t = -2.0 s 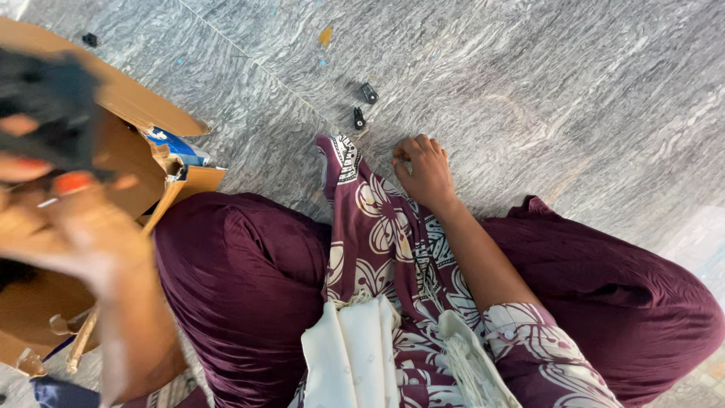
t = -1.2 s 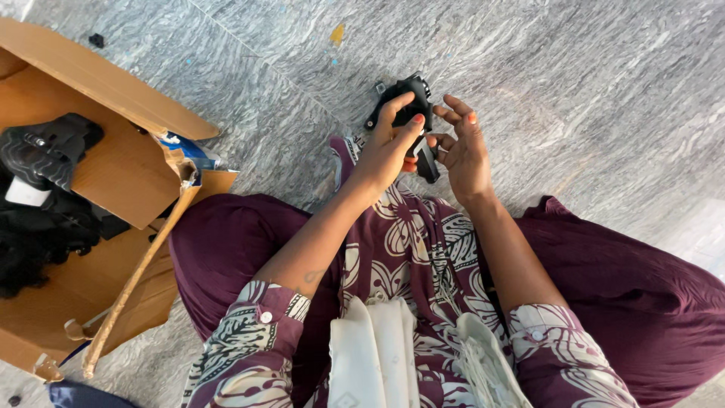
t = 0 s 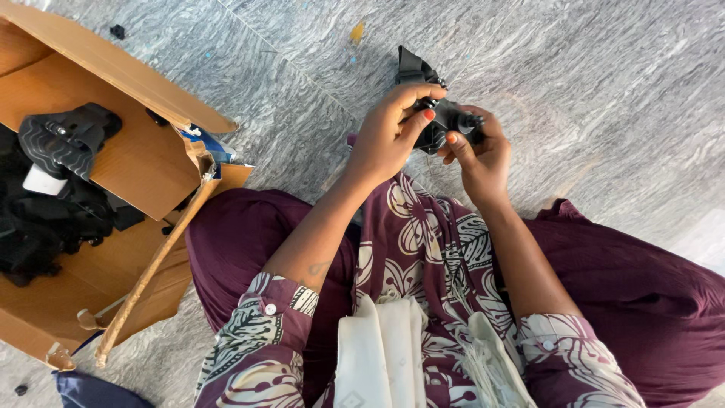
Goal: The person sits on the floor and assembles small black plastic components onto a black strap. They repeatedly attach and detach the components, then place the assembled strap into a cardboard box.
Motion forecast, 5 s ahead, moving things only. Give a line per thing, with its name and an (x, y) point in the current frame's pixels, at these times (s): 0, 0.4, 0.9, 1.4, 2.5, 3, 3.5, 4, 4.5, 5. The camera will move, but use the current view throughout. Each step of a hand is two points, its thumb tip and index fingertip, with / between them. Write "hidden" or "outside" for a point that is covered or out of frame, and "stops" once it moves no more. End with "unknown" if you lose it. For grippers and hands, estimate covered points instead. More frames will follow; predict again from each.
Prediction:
black phone clamp holder: (451, 118) (460, 122) (447, 161) (438, 164) (466, 165) (466, 174) (436, 147) (426, 144) (393, 149) (421, 153)
left hand: (431, 111)/(439, 91) (424, 109)/(431, 101) (414, 150)/(418, 129) (427, 170)/(421, 148) (454, 185)/(442, 144) (449, 163)/(449, 176) (415, 135)/(410, 121) (400, 127)/(417, 118) (363, 123)/(390, 109) (392, 125)/(410, 112)
right hand: (451, 134)/(460, 112) (472, 146)/(484, 113) (477, 183)/(490, 168) (471, 186)/(479, 172) (517, 148)/(497, 172) (502, 156)/(512, 184) (472, 177)/(476, 163) (454, 179)/(456, 169) (409, 198)/(405, 194) (425, 192)/(436, 187)

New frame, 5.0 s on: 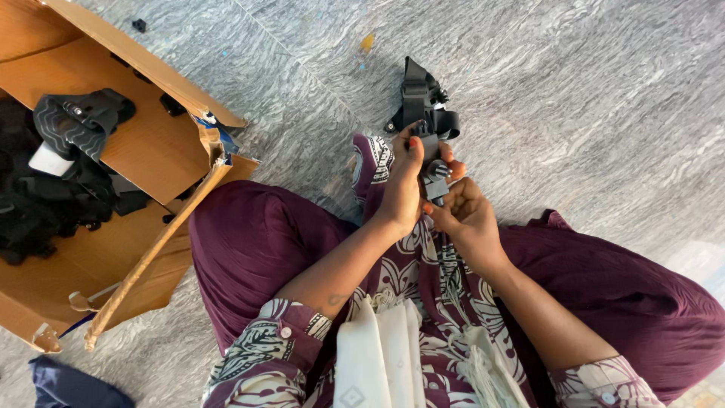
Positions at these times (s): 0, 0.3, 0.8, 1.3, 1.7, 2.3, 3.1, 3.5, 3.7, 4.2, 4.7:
black phone clamp holder: (433, 168) (425, 162) (424, 163) (426, 153) (425, 154) (418, 157) (427, 158) stops
left hand: (410, 139)/(425, 128) (404, 134)/(421, 121) (399, 135)/(419, 122) (405, 126)/(427, 114) (405, 126)/(425, 113) (398, 130)/(415, 116) (411, 131)/(426, 108) (402, 133)/(422, 115) stops
right hand: (432, 205)/(444, 201) (436, 198)/(424, 206) (424, 197)/(431, 192) (438, 192)/(427, 190) (444, 190)/(424, 190) (438, 192)/(418, 194) (435, 195)/(423, 193) (432, 204)/(416, 192) (432, 199)/(417, 194) (443, 201)/(420, 195) (426, 210)/(423, 192)

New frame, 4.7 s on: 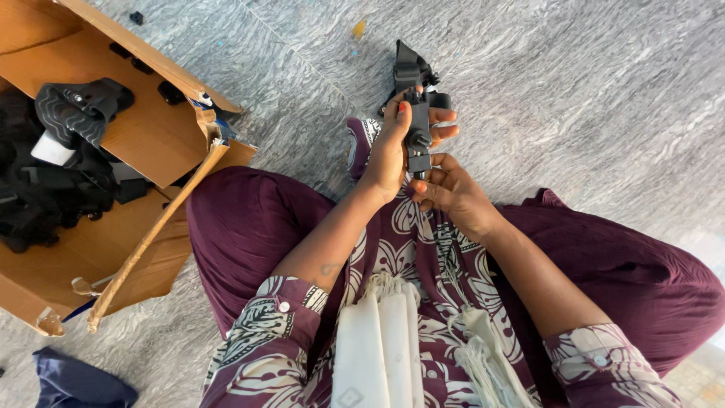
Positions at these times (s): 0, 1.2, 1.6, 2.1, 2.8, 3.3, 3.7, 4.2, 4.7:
right hand: (422, 182)/(418, 167) (421, 186)/(417, 168) (418, 183)/(414, 171) (427, 176)/(414, 176) (426, 180)/(421, 174) (423, 182)/(412, 174) (436, 174)/(412, 181) (422, 187)/(414, 177) (415, 192)/(412, 178)

